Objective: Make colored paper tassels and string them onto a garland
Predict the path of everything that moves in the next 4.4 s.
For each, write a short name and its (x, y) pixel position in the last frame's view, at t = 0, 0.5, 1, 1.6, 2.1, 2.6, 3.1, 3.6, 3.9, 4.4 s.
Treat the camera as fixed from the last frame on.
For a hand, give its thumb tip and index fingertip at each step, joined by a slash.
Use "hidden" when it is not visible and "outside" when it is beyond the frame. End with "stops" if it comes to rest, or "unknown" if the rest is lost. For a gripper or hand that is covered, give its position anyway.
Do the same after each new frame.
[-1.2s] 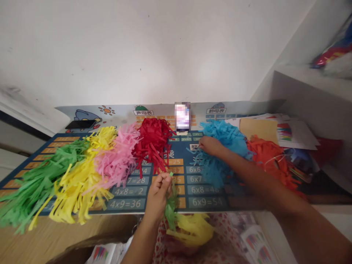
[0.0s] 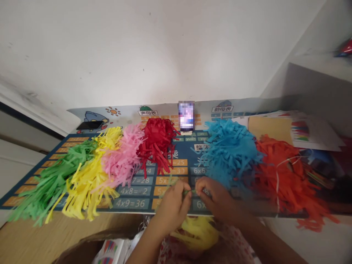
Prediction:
multicolored paper tassel bunch: (190, 226) (191, 226) (184, 220) (190, 220) (197, 214) (195, 217) (199, 220) (199, 212) (201, 214) (195, 219)
left hand: (190, 193)/(193, 193) (194, 197)/(196, 192) (189, 189)/(186, 191) (188, 189)/(193, 187) (194, 187)/(198, 188) (193, 192)/(199, 193) (194, 194)/(199, 195) (195, 192)/(197, 192) (198, 195)/(200, 193) (192, 194)/(193, 190)
right hand: (198, 191)/(197, 195) (196, 191)/(198, 197) (193, 188)/(192, 190) (196, 184)/(195, 188) (202, 186)/(199, 187) (202, 188)/(199, 190) (203, 192)/(200, 193) (289, 150)/(284, 150) (300, 157)/(294, 155) (304, 151)/(298, 152)

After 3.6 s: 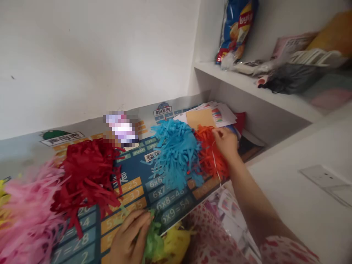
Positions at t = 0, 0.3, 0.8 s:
multicolored paper tassel bunch: (158, 242) (161, 244) (157, 253)
right hand: (213, 136)/(212, 136) (222, 137)/(219, 136) (222, 132)/(220, 133)

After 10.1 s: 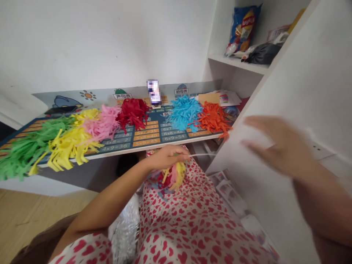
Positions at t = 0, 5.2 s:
multicolored paper tassel bunch: (172, 177) (198, 162)
white string: (199, 155) (157, 151)
left hand: (189, 158)/(188, 162) (120, 152)/(117, 164)

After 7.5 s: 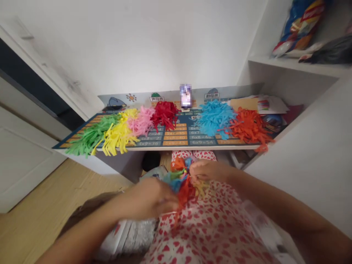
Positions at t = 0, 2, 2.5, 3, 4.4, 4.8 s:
multicolored paper tassel bunch: (183, 185) (184, 180) (200, 185) (199, 171) (175, 173) (181, 179)
white string: hidden (236, 181) hidden hidden (189, 187) (174, 178)
right hand: (188, 174)/(196, 180) (268, 173)/(262, 146) (191, 172)/(190, 157) (193, 159)/(195, 155) (195, 183)/(194, 188) (180, 168)/(182, 174)

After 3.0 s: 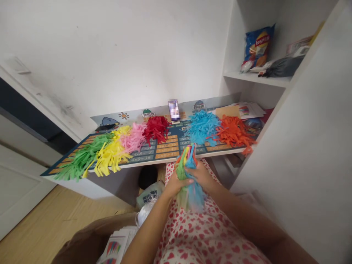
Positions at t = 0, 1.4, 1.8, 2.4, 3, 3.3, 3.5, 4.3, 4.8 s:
multicolored paper tassel bunch: (189, 180) (168, 185) (173, 191) (164, 183) (157, 184) (182, 194) (154, 168) (169, 138) (178, 147)
white string: hidden (182, 197) (167, 190) (161, 181) (154, 188) (170, 188) (148, 172) (166, 142) (169, 144)
left hand: (193, 182)/(188, 163) (168, 185)/(168, 177) (175, 190)/(174, 179) (169, 185)/(170, 177) (156, 183)/(155, 171) (174, 192)/(178, 187) (156, 170)/(155, 161) (164, 145)/(162, 136) (179, 140)/(180, 138)
right hand: (182, 168)/(184, 164) (187, 192)/(187, 197) (172, 179)/(174, 185) (175, 186)/(177, 193) (179, 181)/(182, 188) (169, 174)/(171, 176) (171, 159)/(175, 167) (172, 140)/(169, 143) (174, 127)/(174, 132)

